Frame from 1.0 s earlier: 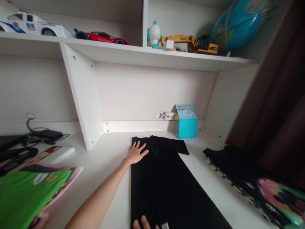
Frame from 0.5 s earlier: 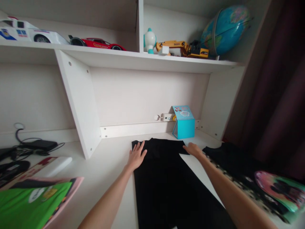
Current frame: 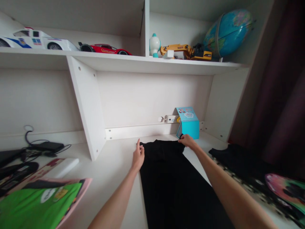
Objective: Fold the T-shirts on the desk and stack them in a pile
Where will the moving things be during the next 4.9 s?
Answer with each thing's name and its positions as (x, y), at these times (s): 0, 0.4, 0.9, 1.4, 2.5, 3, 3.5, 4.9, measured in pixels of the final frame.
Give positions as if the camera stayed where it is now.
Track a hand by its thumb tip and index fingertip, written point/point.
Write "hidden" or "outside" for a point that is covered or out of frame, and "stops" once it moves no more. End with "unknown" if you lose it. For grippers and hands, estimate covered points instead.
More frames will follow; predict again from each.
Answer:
black T-shirt with white lettering: (173, 183) (164, 187) (166, 190) (163, 185) (160, 174) stops
left hand: (143, 147)/(139, 140) (144, 148)/(142, 141) (148, 150)/(148, 146) (148, 151)/(149, 147) (148, 143)/(149, 144) (148, 143)/(148, 143) (147, 143)/(145, 142) (158, 151)/(153, 145)
right hand: (178, 139)/(180, 139) (149, 145)/(151, 144) (199, 209)/(197, 202) unknown

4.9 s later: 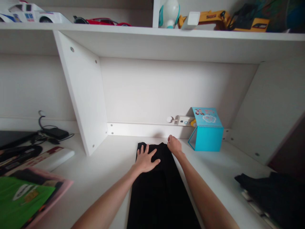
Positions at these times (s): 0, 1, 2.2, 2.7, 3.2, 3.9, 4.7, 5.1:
black T-shirt with white lettering: (160, 190) (158, 192) hidden hidden (165, 224) (172, 174) (182, 225) outside
left hand: (160, 160)/(156, 150) (157, 159)/(147, 145) unknown

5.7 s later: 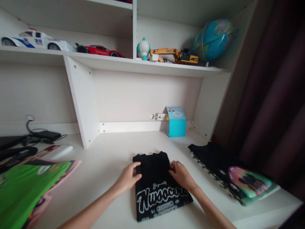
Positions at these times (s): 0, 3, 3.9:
black T-shirt with white lettering: (158, 187) (220, 166) (220, 166)
green T-shirt with beer mug print: (26, 191) outside (143, 149)
left hand: (140, 175)/(141, 163) (132, 171)/(140, 168) (127, 154)/(121, 147)
right hand: (172, 171)/(170, 168) outside (166, 151)/(166, 150)

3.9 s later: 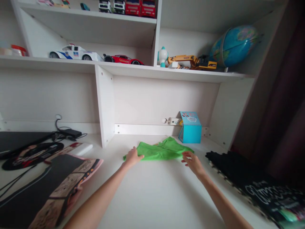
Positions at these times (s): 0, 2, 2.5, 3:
green T-shirt with beer mug print: (160, 151) (172, 133) (169, 159) (167, 178)
left hand: (143, 156)/(137, 148) (130, 92)/(128, 97) (132, 197)/(138, 190) (148, 151)/(144, 145)
right hand: (183, 156)/(183, 155) (218, 95)/(220, 94) unknown

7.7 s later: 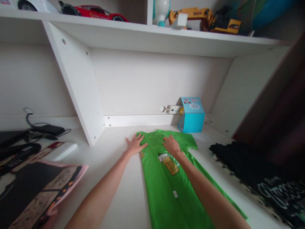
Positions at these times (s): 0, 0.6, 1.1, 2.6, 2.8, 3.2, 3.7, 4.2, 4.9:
green T-shirt with beer mug print: (174, 179) (176, 176) (176, 174) (172, 185) (172, 184) (168, 175) (162, 166) (168, 175) (170, 188)
left hand: (147, 143)/(145, 135) (162, 142)/(162, 136) (168, 147)/(166, 139) (147, 139)/(148, 136) (147, 137)/(147, 135) (148, 140)/(145, 133) (148, 138)/(142, 133) (149, 140)/(142, 133) (168, 157)/(160, 143)
right hand: (162, 143)/(161, 140) (184, 140)/(185, 138) unknown

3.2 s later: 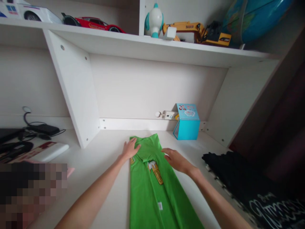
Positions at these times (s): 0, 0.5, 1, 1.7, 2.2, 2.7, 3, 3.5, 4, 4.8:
green T-shirt with beer mug print: (157, 184) (153, 174) (157, 184) (155, 199) (155, 208) outside (156, 183) (155, 179) (159, 163) (156, 185)
left hand: (141, 145)/(139, 138) (140, 144)/(136, 138) (141, 145)/(136, 138) (157, 165)/(151, 149) outside outside (142, 159)/(141, 157) (140, 155)/(142, 149) (141, 143)/(143, 132) (140, 213)/(154, 209)
right hand: (164, 155)/(160, 151) (150, 140)/(155, 135) (154, 172)/(156, 154) outside outside outside/(192, 222) (169, 157)/(168, 154) (169, 156)/(171, 157) (177, 143)/(178, 141) (173, 200)/(167, 187)

